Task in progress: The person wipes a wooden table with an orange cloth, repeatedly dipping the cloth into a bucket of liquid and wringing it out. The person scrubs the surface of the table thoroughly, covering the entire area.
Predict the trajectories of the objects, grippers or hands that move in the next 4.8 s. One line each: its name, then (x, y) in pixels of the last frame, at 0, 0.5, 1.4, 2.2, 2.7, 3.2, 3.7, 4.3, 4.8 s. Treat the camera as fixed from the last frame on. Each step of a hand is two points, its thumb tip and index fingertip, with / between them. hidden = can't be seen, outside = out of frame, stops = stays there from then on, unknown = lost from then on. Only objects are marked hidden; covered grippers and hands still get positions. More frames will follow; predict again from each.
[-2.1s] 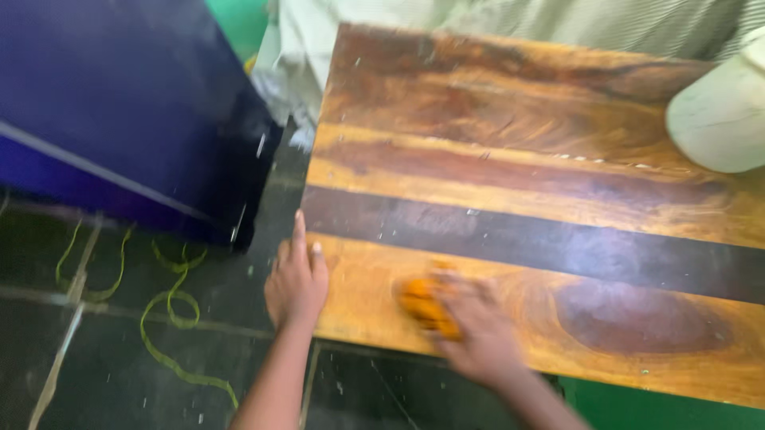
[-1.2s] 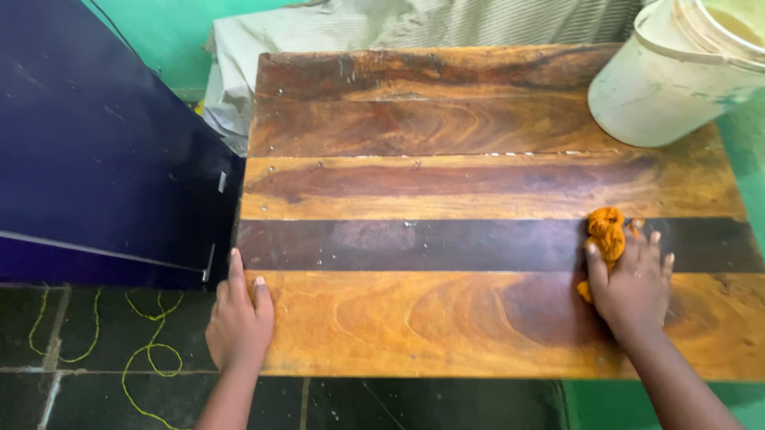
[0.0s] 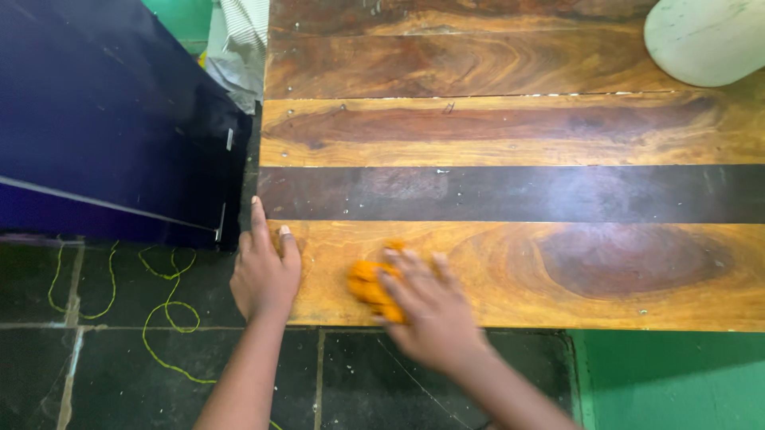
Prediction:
orange cloth: (378, 285) (426, 221) (695, 241) (755, 284) outside outside outside (650, 173) (657, 265)
left hand: (287, 233)/(253, 200) (297, 238)/(264, 204) (290, 249)/(258, 215) (275, 246)/(240, 214) (628, 251)/(625, 206) outside outside (627, 180)/(640, 159) (643, 281)/(654, 252)
right hand: (381, 318)/(384, 271) (409, 248)/(434, 203) (677, 260)/(714, 233) (721, 295)/outside (732, 283)/outside (716, 286)/outside (716, 314)/outside (650, 206)/(631, 173) (664, 293)/(652, 259)

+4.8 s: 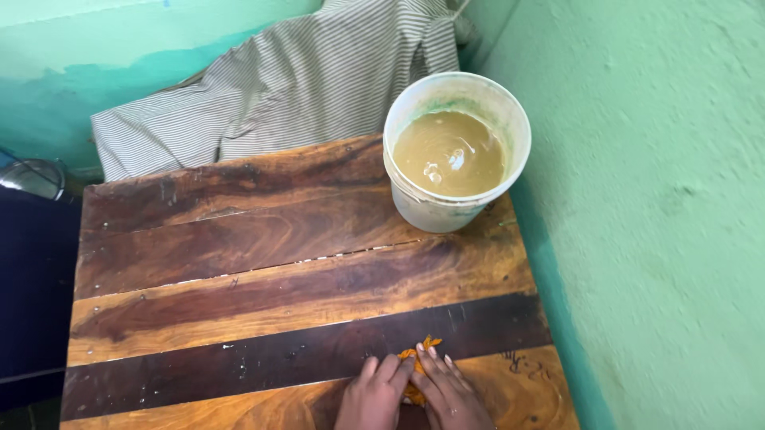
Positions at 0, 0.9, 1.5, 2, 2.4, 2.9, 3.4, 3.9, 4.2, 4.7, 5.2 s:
orange cloth: (415, 368) (331, 226) (236, 221) (201, 280) (146, 196) (293, 200) (373, 298) (490, 316) (582, 281) (402, 327) (369, 370)
white plastic bucket: (453, 152) (453, 152) (453, 152) (453, 152) (453, 152) (453, 152) (453, 152) (460, 143) (459, 176) (400, 350) (369, 394)
left hand: (397, 389)/(408, 358) (314, 231)/(315, 224) (220, 234)/(227, 219) (196, 314)/(195, 288) (136, 222)/(140, 214) (288, 228)/(284, 229) (361, 300)/(362, 302) (448, 211)/(444, 169) (446, 230)/(443, 217) (343, 426)/(342, 411) outside/(311, 421)
right hand: (428, 392)/(412, 362) (346, 244)/(326, 223) (244, 239)/(223, 212) (198, 303)/(186, 282) (145, 228)/(137, 206) (310, 230)/(298, 199) (379, 328)/(371, 297) (499, 313)/(507, 291) (608, 271)/(610, 237) (409, 346)/(412, 294) (381, 387)/(366, 348)

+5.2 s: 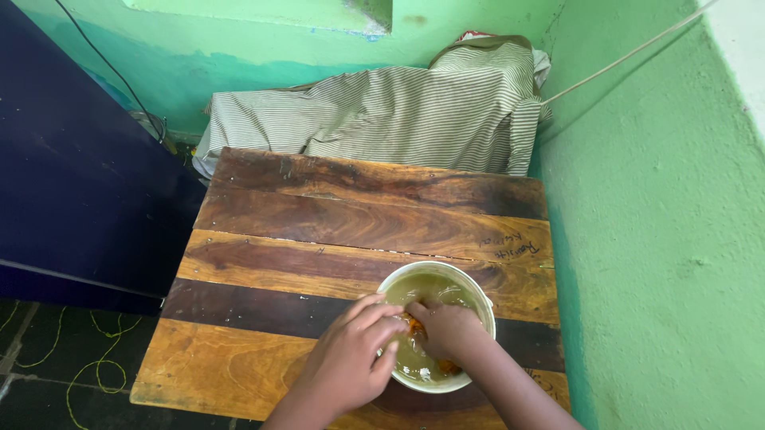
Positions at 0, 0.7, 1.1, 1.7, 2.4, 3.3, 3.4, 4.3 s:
orange cloth: (416, 327) (445, 317) (442, 311) (431, 310) (452, 309) (442, 309) stops
left hand: (387, 345)/(403, 327) (438, 371)/(441, 270) (444, 333)/(453, 279) (427, 322)/(444, 297) (442, 311)/(454, 295) (420, 308)/(446, 278) (431, 310)/(447, 270) (423, 335)/(450, 265)
right hand: (424, 341)/(416, 312) (446, 332)/(436, 295) (444, 329)/(447, 291) (427, 323)/(435, 271) (439, 308)/(453, 267) (464, 269)/(432, 284) (463, 269)/(431, 285) (435, 342)/(443, 281)

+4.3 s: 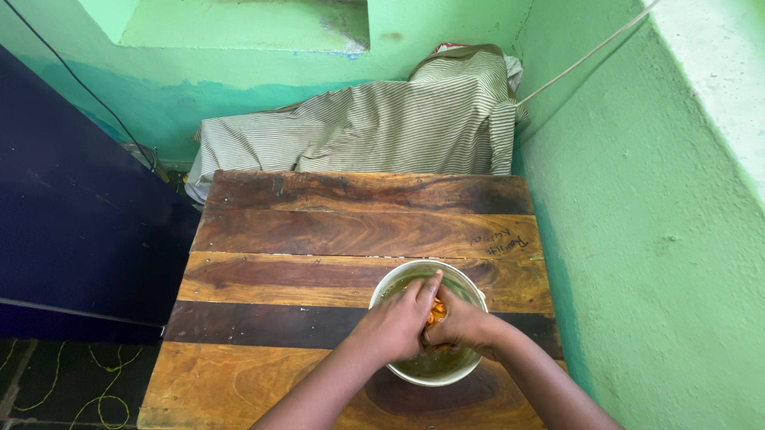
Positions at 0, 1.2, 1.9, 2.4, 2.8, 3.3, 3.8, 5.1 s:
orange cloth: (435, 312) (429, 326) (431, 325) (432, 324) (458, 333) (433, 332) (429, 322) (464, 332)
left hand: (417, 338)/(438, 268) (413, 329)/(419, 301) (415, 347)/(415, 328) (409, 335)/(417, 301) (426, 329)/(455, 287) (416, 329)/(420, 311) (417, 337)/(417, 320) (433, 328)/(457, 291)
right hand: (429, 344)/(434, 285) (434, 336)/(432, 309) (434, 344)/(440, 318) (432, 340)/(435, 310) (438, 327)/(437, 326) (436, 349)/(429, 324) (441, 333)/(443, 313) (451, 353)/(443, 341)

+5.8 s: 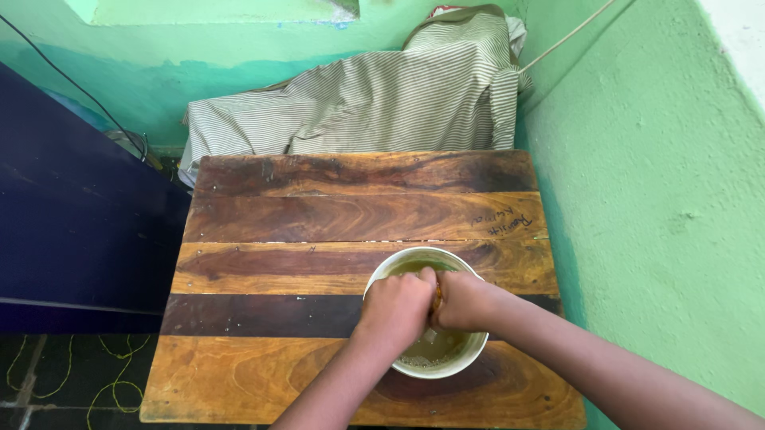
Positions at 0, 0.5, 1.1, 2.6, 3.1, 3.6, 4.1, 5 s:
orange cloth: (436, 299) (430, 305) hidden (436, 352) (434, 296) (433, 298) (429, 300) (436, 321)
left hand: (419, 302)/(418, 285) (417, 317)/(414, 304) (403, 327)/(409, 321) (422, 330)/(422, 325) (417, 290)/(421, 279) (418, 304)/(420, 289) (414, 307)/(418, 296) (422, 276)/(416, 308)
right hand: (436, 323)/(440, 296) (441, 309)/(438, 289) (438, 313)/(437, 291) (433, 370)/(424, 355) (427, 309)/(435, 285) (438, 309)/(440, 286) (436, 311)/(440, 291) (427, 346)/(441, 308)

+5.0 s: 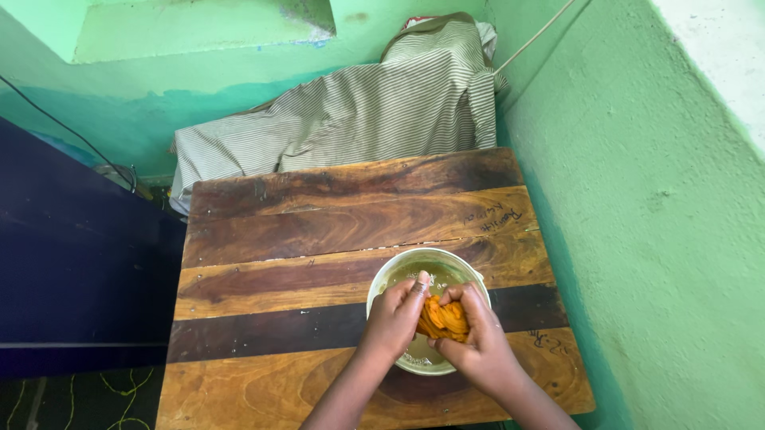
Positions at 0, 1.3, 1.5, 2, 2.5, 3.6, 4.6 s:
orange cloth: (442, 319) (448, 314) (441, 306) (446, 290) (457, 327) (433, 300) hidden
left hand: (424, 277)/(421, 309) (439, 274)/(445, 297) (422, 267)/(432, 288) (422, 307)/(409, 260) (441, 319)/(474, 287) (418, 306)/(417, 287) (420, 293)/(417, 280)
right hand: (436, 344)/(446, 305) (457, 266)/(443, 274) (452, 315)/(452, 282) (456, 314)/(461, 300) (440, 355)/(438, 293) (440, 311)/(436, 288) (438, 294)/(444, 263)

